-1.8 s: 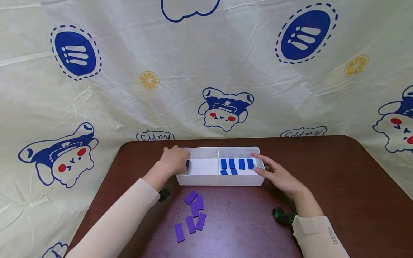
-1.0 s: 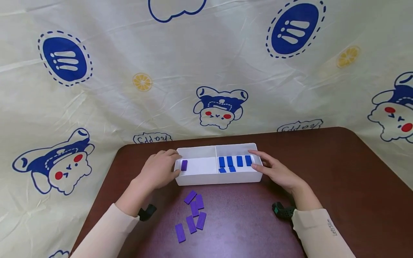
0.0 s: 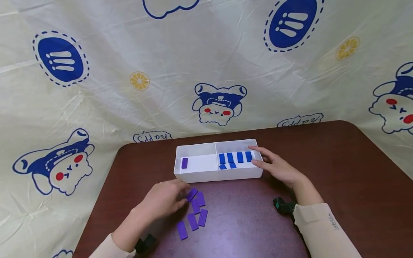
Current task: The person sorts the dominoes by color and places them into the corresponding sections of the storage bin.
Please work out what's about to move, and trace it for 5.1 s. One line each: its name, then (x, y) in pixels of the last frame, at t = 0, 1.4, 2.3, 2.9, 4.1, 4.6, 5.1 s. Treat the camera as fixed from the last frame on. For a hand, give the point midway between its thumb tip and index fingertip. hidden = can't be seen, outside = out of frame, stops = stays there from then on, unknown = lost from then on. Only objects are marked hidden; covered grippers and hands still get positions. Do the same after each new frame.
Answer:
purple domino: (192, 195) (191, 194) (190, 188) (188, 181) (185, 169) (185, 163) (187, 160)
left hand: (195, 193) (200, 193) (199, 188) (197, 181) (195, 169) (195, 162) (197, 159)

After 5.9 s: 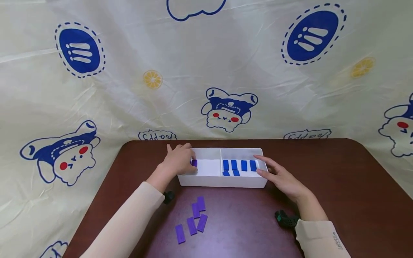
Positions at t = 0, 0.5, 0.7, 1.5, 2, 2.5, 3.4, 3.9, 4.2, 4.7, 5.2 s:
purple domino: (201, 204) (201, 204) (201, 204) (201, 204) (201, 204) (201, 204) (201, 204) (202, 203) (202, 200) (202, 193) (202, 184)
left hand: (203, 164) (204, 164) (204, 163) (204, 163) (206, 164) (195, 162) (211, 202) (210, 203) (210, 200) (213, 191) (213, 183)

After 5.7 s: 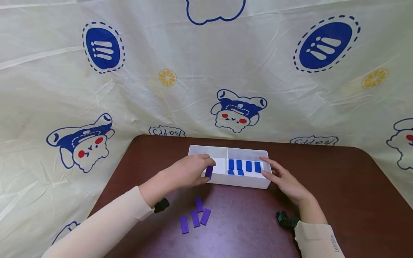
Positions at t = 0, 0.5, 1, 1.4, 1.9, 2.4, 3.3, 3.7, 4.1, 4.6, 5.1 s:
purple domino: (209, 172) (208, 163) (209, 159) (209, 159) (211, 160) (213, 162) stops
left hand: (219, 171) (218, 163) (219, 160) (219, 159) (219, 161) (220, 163) (214, 177) (206, 201) (208, 208) (209, 204) (211, 200)

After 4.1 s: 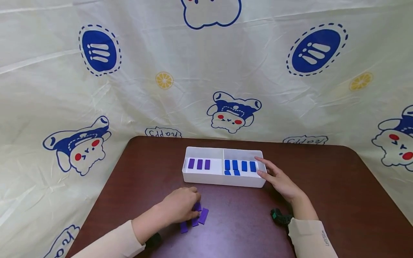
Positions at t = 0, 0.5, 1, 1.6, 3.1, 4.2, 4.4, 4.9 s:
purple domino: (198, 206) (198, 204) (200, 201) (203, 187) (208, 171) (211, 161) (212, 162) (215, 163)
left hand: (206, 207) (207, 203) (208, 199) (213, 185) (219, 170) (222, 160) (223, 161) (225, 163)

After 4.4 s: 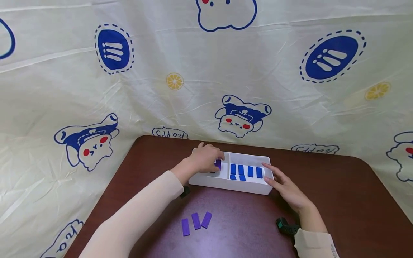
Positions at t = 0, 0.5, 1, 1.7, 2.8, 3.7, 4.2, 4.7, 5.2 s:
purple domino: (196, 221) (196, 221) (196, 221) (196, 221) (196, 221) (197, 220) (197, 216) (196, 196) (196, 172)
left hand: (229, 164) (231, 167) (232, 168) (232, 167) (203, 197) (208, 218) (209, 214) (207, 194) (205, 172)

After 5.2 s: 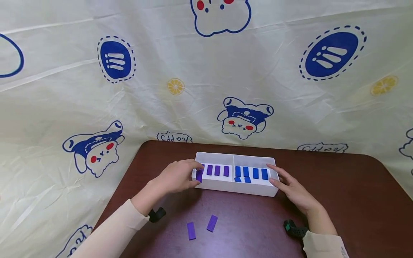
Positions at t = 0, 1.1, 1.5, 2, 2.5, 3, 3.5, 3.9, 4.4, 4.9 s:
left hand: (208, 175) (210, 170) (210, 171) (211, 171) (211, 172) (210, 170) (208, 161) (207, 167) (211, 188) (218, 209)

